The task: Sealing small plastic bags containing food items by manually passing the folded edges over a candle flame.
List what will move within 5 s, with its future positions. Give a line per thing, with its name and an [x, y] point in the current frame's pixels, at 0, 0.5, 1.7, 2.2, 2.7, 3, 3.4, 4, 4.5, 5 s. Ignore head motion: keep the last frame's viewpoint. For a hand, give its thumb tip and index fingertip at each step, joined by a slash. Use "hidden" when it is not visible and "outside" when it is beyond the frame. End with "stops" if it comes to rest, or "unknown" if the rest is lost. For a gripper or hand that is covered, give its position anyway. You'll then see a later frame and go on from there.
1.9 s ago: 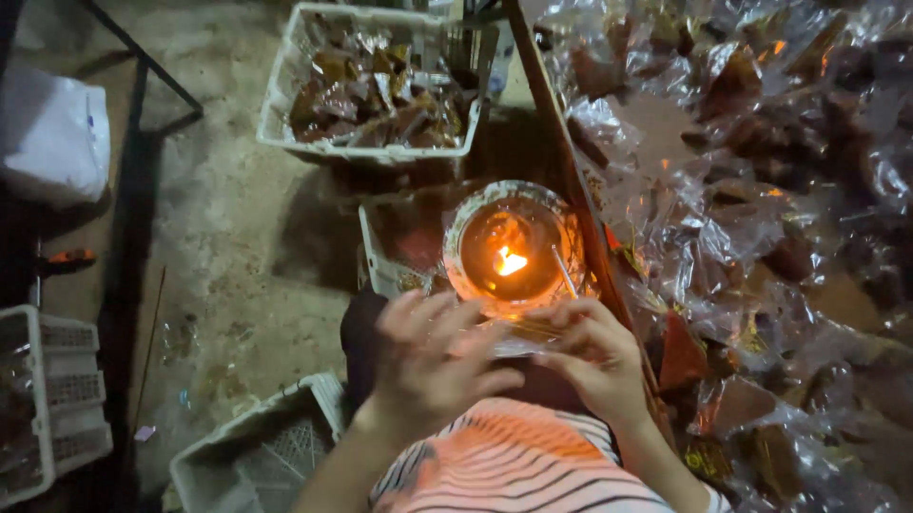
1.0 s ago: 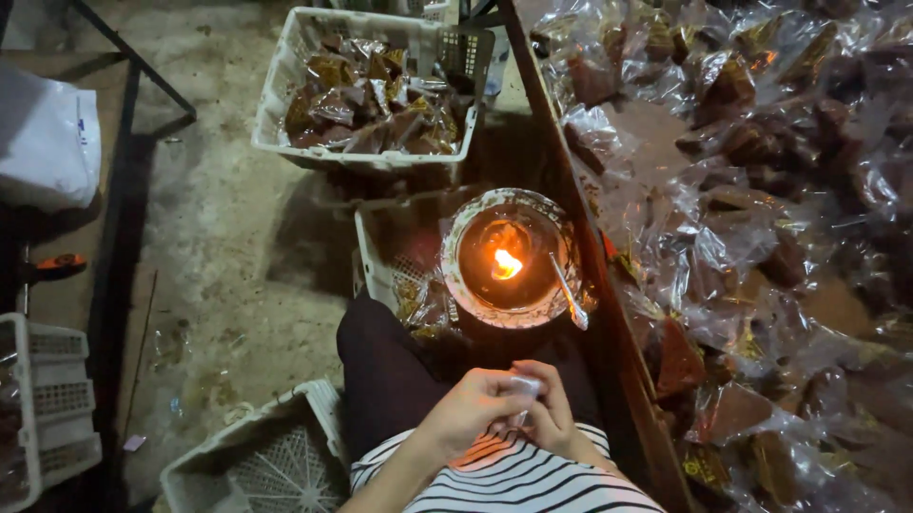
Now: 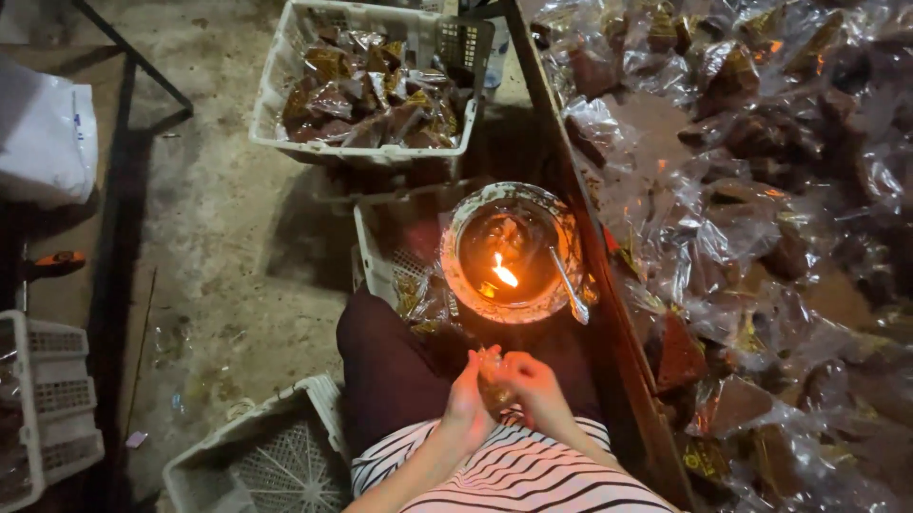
clear bag with brown triangular food: [495, 385] [465, 381] hidden hidden hidden hidden hidden hidden hidden hidden
clear bag with brown triangular food: hidden hidden [687, 306] [546, 333] [503, 350] [508, 367] [490, 339] [495, 312] [488, 339] [469, 323]
left hand: [471, 349]/[498, 356] [418, 361]/[450, 371] [653, 313]/[642, 248] [553, 315]/[553, 287] [490, 308]/[486, 284] [447, 300]/[440, 302] [450, 299]/[443, 277] [497, 324]/[462, 312] [481, 309]/[475, 306] [455, 306]/[421, 280]
right hand: [493, 373]/[511, 372] [599, 270]/[605, 263] [677, 284]/[727, 293] [556, 356]/[570, 287] [512, 343]/[488, 333] [539, 356]/[491, 349] [499, 378]/[515, 355] [505, 338]/[512, 293] [503, 334]/[489, 324] [515, 314]/[508, 325]

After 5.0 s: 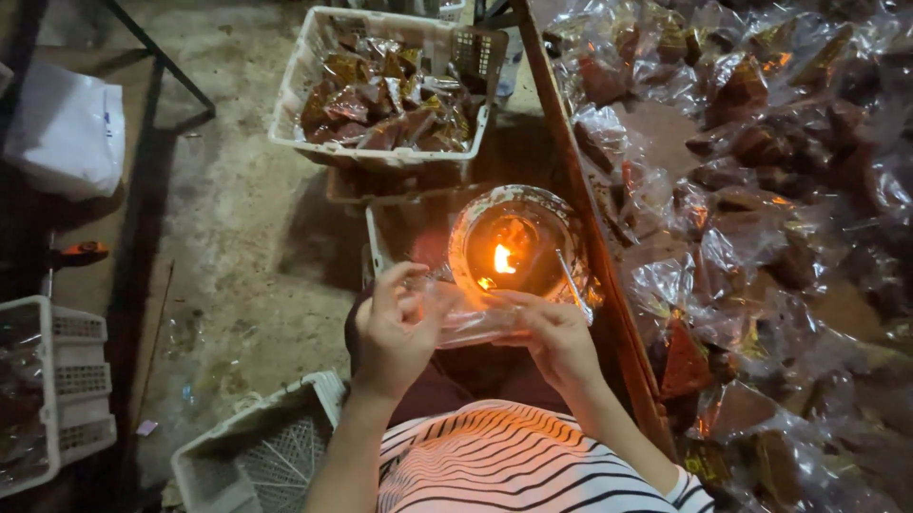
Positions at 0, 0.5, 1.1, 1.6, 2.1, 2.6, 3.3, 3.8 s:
clear bag with brown triangular food: [475, 319] [506, 323] [536, 340] [521, 373] [512, 332] [507, 411] hidden hidden
clear bag with brown triangular food: [641, 197] [641, 197] [641, 197] [641, 197] [641, 197] [641, 197] [604, 272] [501, 341]
left hand: [462, 301]/[431, 274] [493, 315]/[487, 328] [519, 415]/[526, 387] [539, 401]/[509, 418] [493, 348]/[523, 360] [493, 381]/[483, 361] [521, 398]/[494, 338] [502, 354]/[463, 291]
right hand: [521, 313]/[514, 324] [515, 346]/[525, 300] [553, 298]/[560, 291] [506, 370]/[510, 346] [511, 296]/[516, 315] [500, 379]/[503, 377] [602, 269]/[622, 263] [507, 379]/[515, 350]

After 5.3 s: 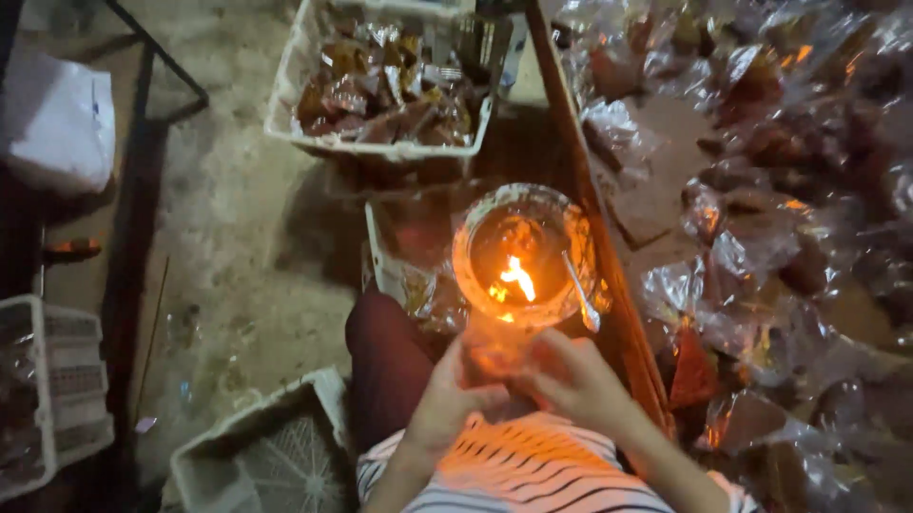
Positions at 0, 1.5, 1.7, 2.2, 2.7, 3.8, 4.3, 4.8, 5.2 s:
clear bag with brown triangular food: [499, 356] [521, 326] [526, 325] [552, 343] [521, 385] [511, 406] hidden hidden hidden
clear bag with brown triangular food: hidden [770, 245] [770, 245] [770, 245] [770, 245] [770, 245] [759, 251] [563, 364] [518, 355]
left hand: [506, 394]/[484, 313] [490, 318]/[471, 335] [470, 314]/[489, 303] [507, 364]/[478, 374] [526, 401]/[506, 409] [499, 391]/[505, 366] [454, 354]/[464, 348] [534, 370]/[539, 341] [470, 321]/[455, 321]
right hand: [518, 368]/[527, 363] [580, 317]/[579, 332] [569, 333]/[596, 293] [597, 339]/[627, 356] [520, 388]/[505, 370] [507, 371]/[509, 374] [761, 230]/[765, 213] [582, 345]/[567, 353] [552, 347]/[540, 341]

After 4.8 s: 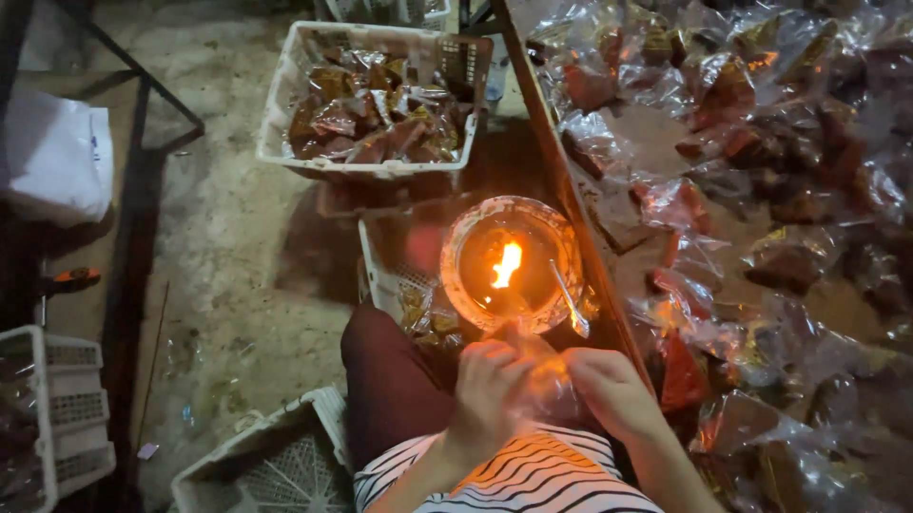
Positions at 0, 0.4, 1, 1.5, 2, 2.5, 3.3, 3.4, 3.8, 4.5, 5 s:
clear bag with brown triangular food: [536, 376] [489, 369] [478, 350] [494, 328] [524, 356] [507, 393] [489, 371] [491, 382] [459, 374] hidden hidden
clear bag with brown triangular food: [787, 262] [787, 262] [787, 262] [787, 262] [787, 262] [787, 262] [787, 262] [787, 262] [787, 262] [555, 355] [517, 342]
left hand: [524, 383]/[525, 354] [456, 337]/[441, 339] [458, 347]/[448, 337] [485, 353]/[471, 334] [499, 402]/[487, 364] [523, 404]/[517, 416] [480, 371]/[488, 354] [485, 377]/[497, 354] [436, 385]/[441, 397] [534, 400]/[489, 323] [479, 363]/[462, 299]
right hand: [569, 356]/[555, 365] [540, 360]/[528, 354] [533, 361]/[532, 349] [553, 338]/[544, 325] [568, 327]/[601, 329] [510, 394]/[502, 371] [495, 355]/[525, 373] [493, 369]/[518, 377] [670, 245]/[672, 245] [622, 309]/[586, 323] [541, 365]/[558, 327]

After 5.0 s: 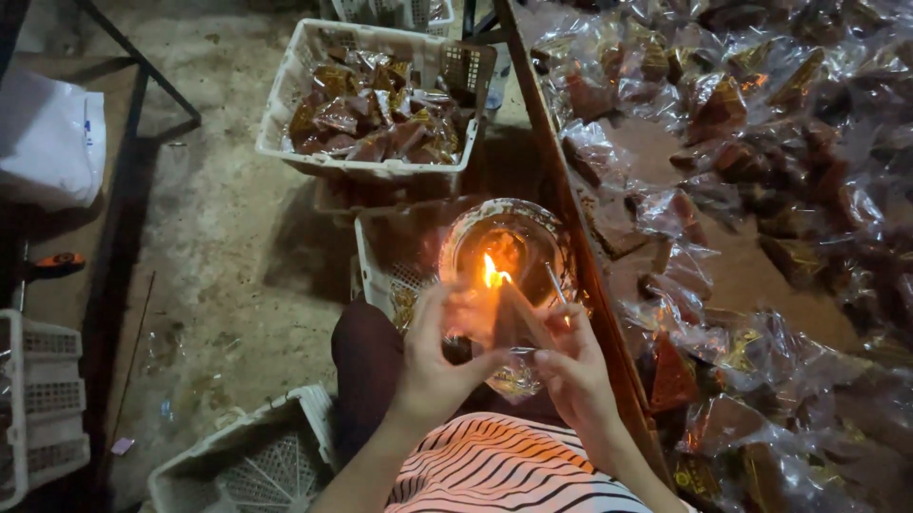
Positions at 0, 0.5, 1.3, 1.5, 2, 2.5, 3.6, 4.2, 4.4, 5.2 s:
clear bag with brown triangular food: [516, 331] [507, 379] [492, 366] [479, 377] [488, 367] [495, 370] [516, 336] [525, 377] [525, 376] [503, 379]
left hand: [481, 347]/[465, 288] [494, 306]/[461, 338] [503, 356]/[494, 354] [486, 350]/[470, 345] [474, 364]/[465, 358] [492, 361]/[484, 348] [466, 322]/[433, 297] [535, 397]/[532, 396] [544, 430]/[554, 442] [493, 384]/[502, 361]
right hand: [537, 357]/[555, 321] [512, 369]/[483, 362] [499, 384]/[504, 336] [491, 401]/[493, 360] [504, 390]/[495, 350] [512, 388]/[518, 362] [583, 321]/[598, 342] [525, 386]/[516, 353] [522, 368]/[524, 355] [502, 369]/[517, 370]

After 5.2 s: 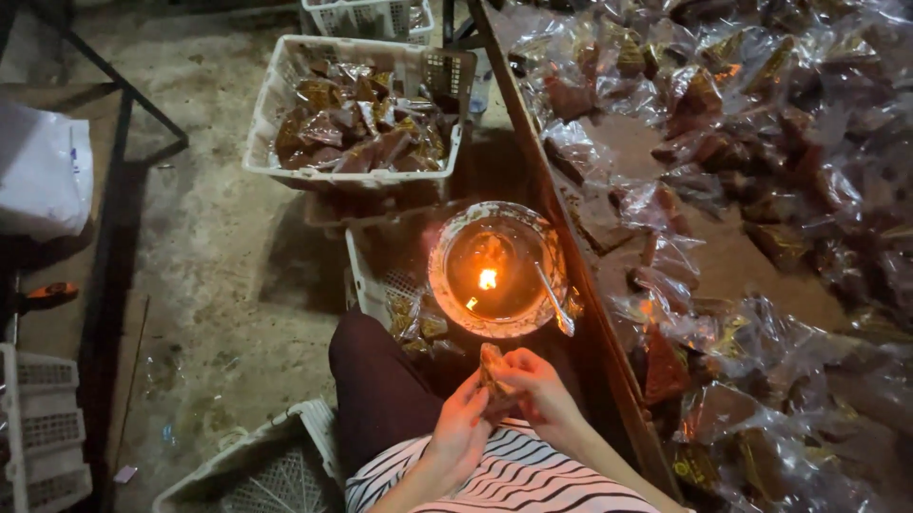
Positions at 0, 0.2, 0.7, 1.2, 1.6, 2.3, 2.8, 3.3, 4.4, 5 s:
clear bag with brown triangular food: [651, 209] [651, 209] [658, 208] [526, 336] [496, 339] [475, 347] [494, 329] [530, 339] [492, 327] [500, 389]
left hand: [488, 387]/[495, 363] [485, 410]/[481, 381] [414, 389]/[420, 379] [535, 362]/[516, 319] [473, 326]/[457, 305] [472, 337]/[465, 330] [489, 361]/[471, 340] [487, 376]/[465, 354] [525, 435]/[546, 414] [492, 390]/[484, 358]
right hand: [495, 371]/[510, 371] [487, 377]/[494, 376] [660, 225]/[674, 215] [557, 342]/[545, 309] [538, 356]/[542, 333] [504, 365]/[508, 319] [557, 316]/[547, 331] [573, 342]/[590, 339] [496, 311]/[490, 317] [511, 372]/[524, 382]

